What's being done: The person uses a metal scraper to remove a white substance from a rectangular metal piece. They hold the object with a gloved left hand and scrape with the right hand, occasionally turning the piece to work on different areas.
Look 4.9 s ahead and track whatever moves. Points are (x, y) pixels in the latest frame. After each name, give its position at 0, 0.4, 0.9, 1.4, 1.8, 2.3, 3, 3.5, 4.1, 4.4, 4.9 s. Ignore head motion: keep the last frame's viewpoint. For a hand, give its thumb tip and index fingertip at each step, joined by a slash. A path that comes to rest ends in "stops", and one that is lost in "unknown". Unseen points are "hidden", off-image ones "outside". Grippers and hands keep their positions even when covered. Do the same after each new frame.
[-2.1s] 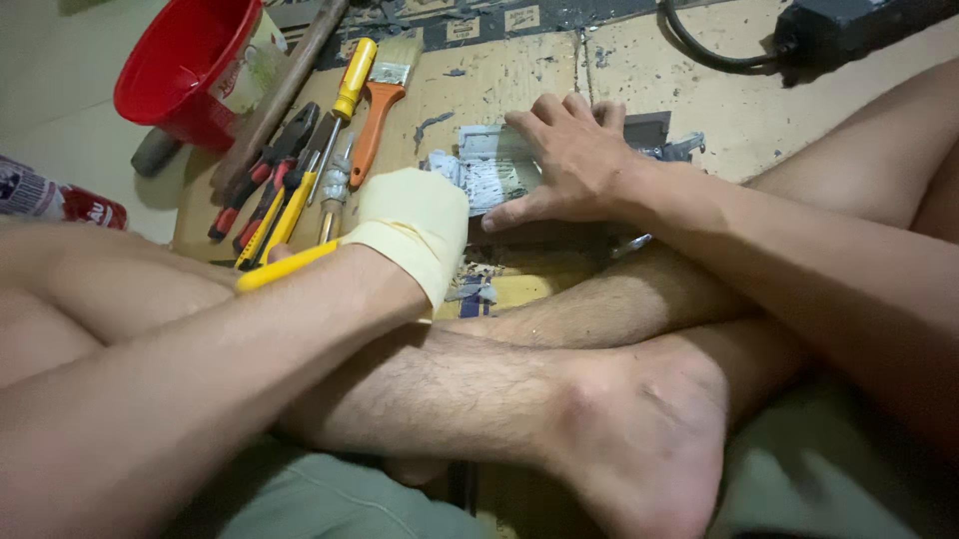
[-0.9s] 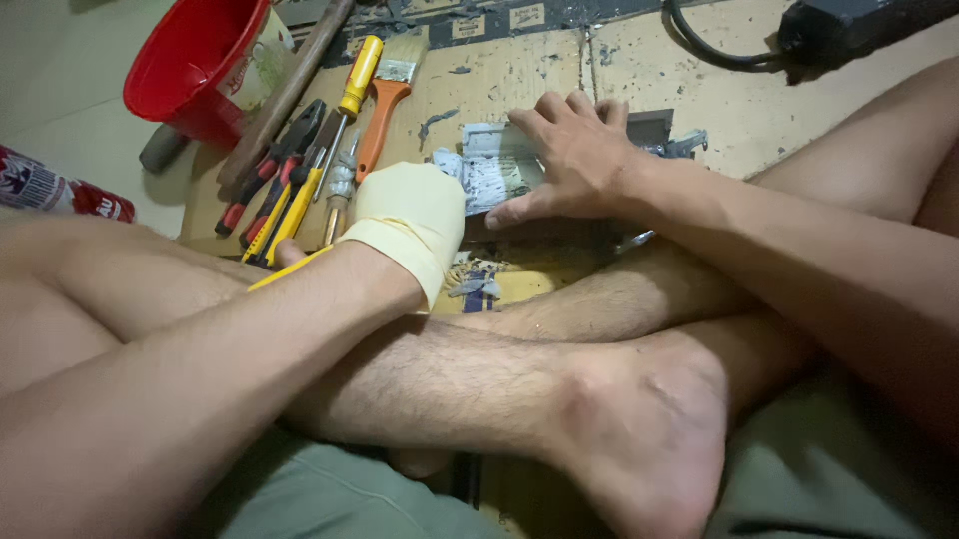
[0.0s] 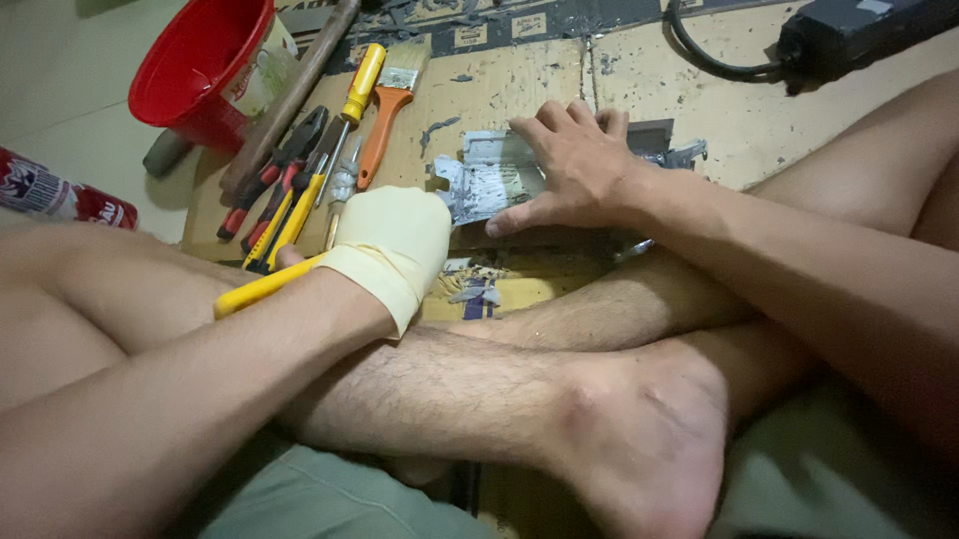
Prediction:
yellow-handled metal scraper: (277, 281) (257, 232) (248, 241) (281, 262) (265, 263) (256, 252) (239, 239) (235, 235) (238, 155) (243, 115) (251, 110)
left hand: (386, 296)/(413, 248) (413, 205)/(412, 208) (388, 220)/(401, 220) (419, 224)/(430, 234) (394, 254)/(409, 247) (404, 210)/(407, 214) (397, 230)/(396, 228) (409, 211)/(406, 214) (418, 163)/(402, 167) (391, 163)/(389, 168) (417, 181)/(391, 177)

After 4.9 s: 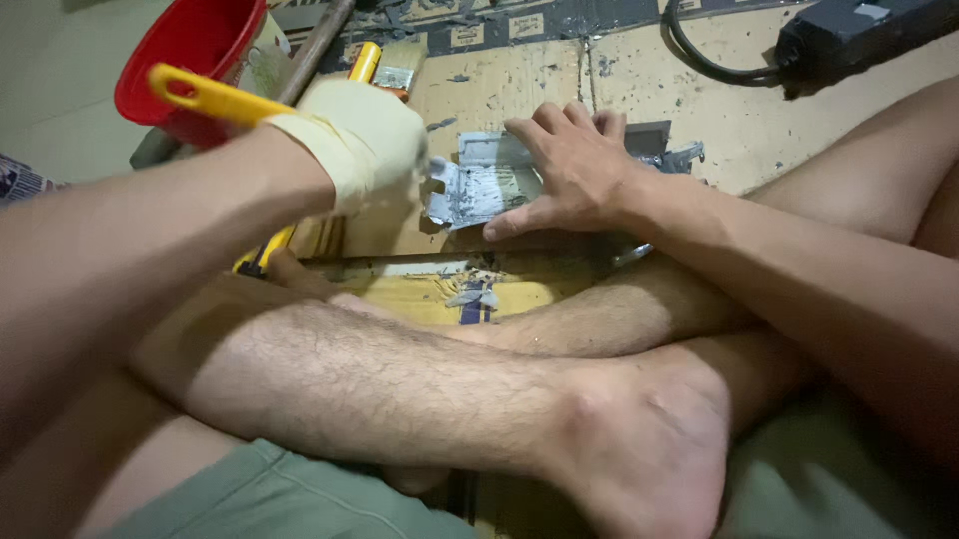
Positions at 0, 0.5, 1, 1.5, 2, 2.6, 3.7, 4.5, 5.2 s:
yellow-handled metal scraper: (243, 106) (238, 105) (423, 171) (256, 215) (242, 234) (282, 247) (259, 205) (240, 244) (304, 229)
rectangular gray metal casing: (544, 178) (544, 178) (546, 177) (543, 166) (544, 166) (540, 171) (539, 174) (566, 155) (582, 85)
left hand: (414, 181)/(387, 177) (390, 172)/(386, 186) (418, 175)/(402, 200) (386, 196)/(407, 204) (396, 202)/(419, 204) (417, 177)/(433, 181) (415, 172)/(417, 175) (420, 163)/(409, 185) (479, 180)/(484, 190)
right hand: (485, 237)/(502, 129) (486, 236)/(504, 128) (489, 236)/(507, 128) (492, 227)/(509, 122) (491, 225)/(510, 123) (476, 224)/(514, 131) (466, 225)/(517, 133) (512, 159)/(493, 239) (617, 117)/(604, 135)

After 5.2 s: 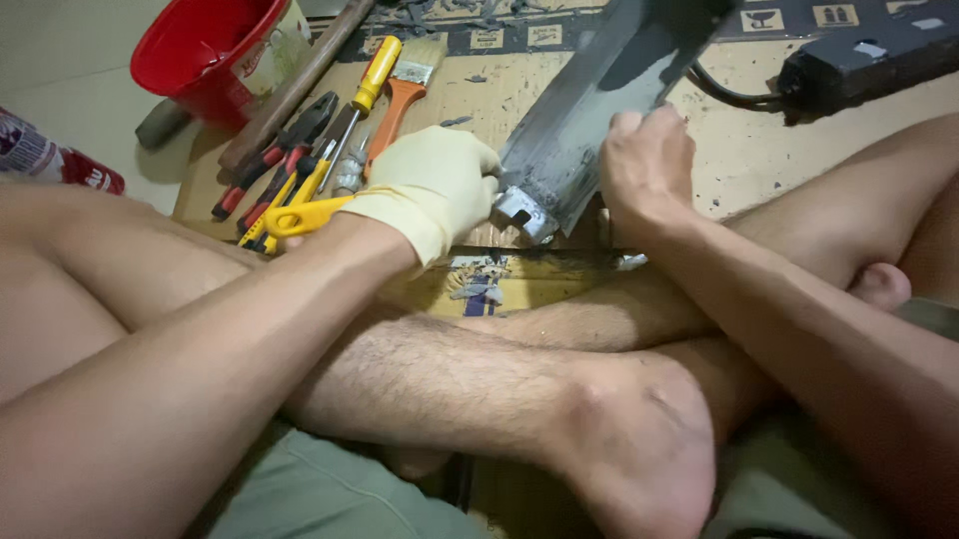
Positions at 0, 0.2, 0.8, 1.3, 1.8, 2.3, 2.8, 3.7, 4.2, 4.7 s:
yellow-handled metal scraper: (319, 214) (340, 208) (363, 171) (341, 190) (340, 257) (333, 243) (344, 237) (352, 209) (324, 227) (327, 199)
left hand: (494, 179)/(497, 190) (505, 190)/(494, 199) (498, 178)/(496, 182) (490, 185)/(487, 189) (496, 208)/(479, 213) (511, 213)/(493, 219) (502, 214)/(488, 215) (493, 188)/(488, 193) (513, 222)/(496, 230) (498, 211)/(488, 210)

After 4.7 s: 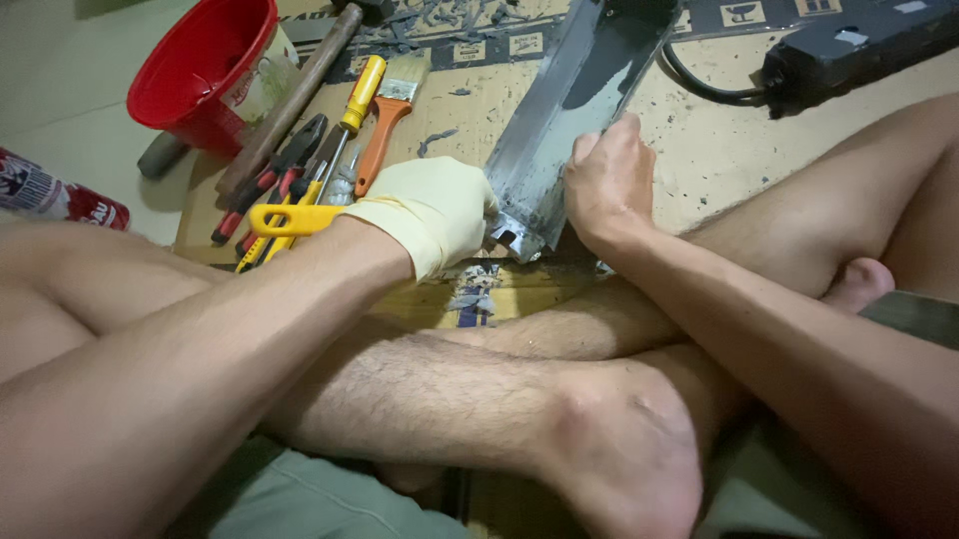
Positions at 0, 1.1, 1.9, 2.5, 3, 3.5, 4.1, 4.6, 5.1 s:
yellow-handled metal scraper: (315, 220) (340, 270) (348, 266) (339, 300) (346, 290) (337, 290) (345, 250) (374, 244) (367, 251)
rectangular gray metal casing: (577, 112) (606, 126) (590, 98) (585, 91) (584, 92) (586, 96) (586, 90) (582, 89) (581, 97)
left hand: (484, 222)/(475, 221) (482, 216)/(478, 219) (470, 219)/(479, 201) (490, 219)/(486, 227) (482, 222)/(484, 235) (472, 230)/(473, 235) (481, 214)/(478, 216) (511, 194)/(509, 214) (500, 207)/(498, 218)
right hand: (602, 137)/(604, 143) (582, 179)/(622, 159) (576, 152)/(624, 113) (567, 157)/(629, 109) (566, 157)/(626, 107) (572, 152)/(628, 111) (564, 153)/(624, 106) (565, 154)/(617, 105) (567, 155)/(616, 116)

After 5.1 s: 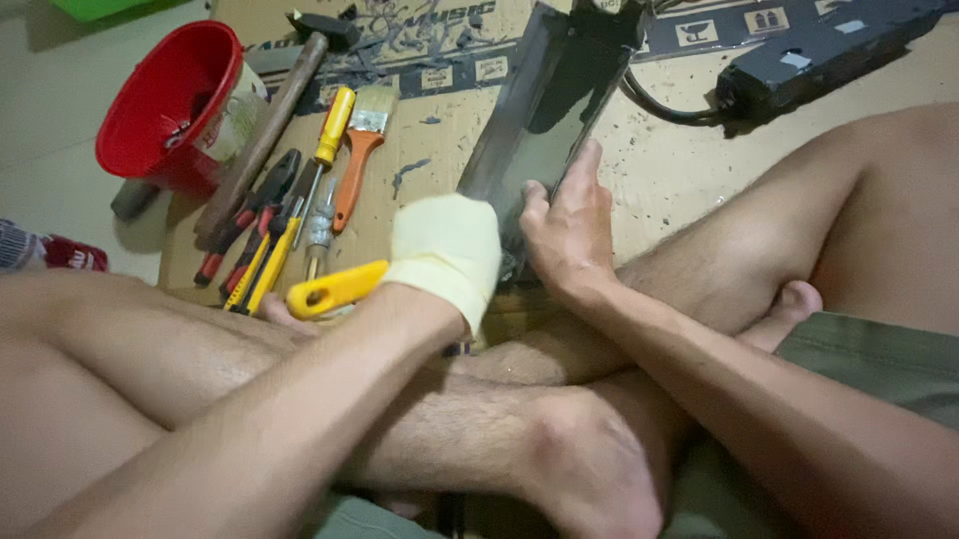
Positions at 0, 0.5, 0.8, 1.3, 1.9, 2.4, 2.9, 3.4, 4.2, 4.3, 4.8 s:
yellow-handled metal scraper: (351, 284) (348, 289) (359, 314) (351, 337) (358, 362) (319, 367) (314, 366) (319, 358) (293, 267) (290, 255) (272, 190)
rectangular gray metal casing: (547, 130) (548, 126) (542, 131) (546, 134) (574, 152) (571, 182) (567, 187) (565, 182) (565, 174) (566, 175) (564, 154)
left hand: (477, 234)/(476, 243) (472, 234)/(474, 242) (485, 259)/(487, 269) (473, 264)/(471, 273) (464, 271)/(474, 285) (443, 276)/(444, 275) (424, 267)/(422, 262) (432, 259)/(438, 266) (445, 259)/(447, 264) (446, 260)/(445, 265) (412, 217)/(407, 213)
right hand: (537, 187)/(581, 146) (534, 185)/(588, 139) (540, 191)/(588, 146) (542, 189)/(589, 145) (556, 204)/(588, 191) (533, 219)/(541, 218) (537, 224)/(559, 237) (537, 226)/(561, 233) (538, 220)/(556, 235) (540, 226)/(553, 234) (530, 210)/(539, 221)

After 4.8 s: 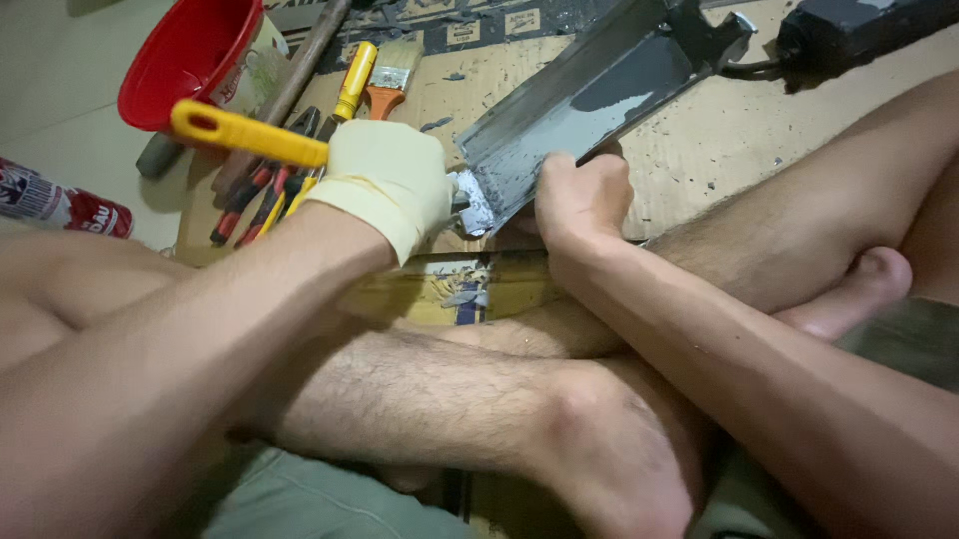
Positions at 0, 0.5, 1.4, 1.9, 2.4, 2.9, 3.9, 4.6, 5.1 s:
yellow-handled metal scraper: (277, 142) (302, 134) (300, 210) (322, 170) (333, 190) (340, 182) (339, 180) (540, 167) (535, 159)
rectangular gray metal casing: (592, 105) (573, 98) (488, 126) (480, 81) (470, 93) stops
left hand: (425, 176)/(420, 174) (457, 183)/(434, 185) (479, 193)/(450, 224) (503, 156)/(490, 174) (508, 163)/(511, 194) (515, 163)/(515, 189) (514, 166)/(504, 196) (517, 165)/(514, 194) (518, 158)/(517, 199)
right hand: (552, 167)/(562, 183) (552, 158)/(563, 166) (532, 229)/(567, 206) (535, 162)/(530, 191) (520, 167)/(536, 201) (525, 171)/(544, 186) (529, 170)/(546, 188) (532, 175)/(546, 192) (523, 169)/(539, 184)

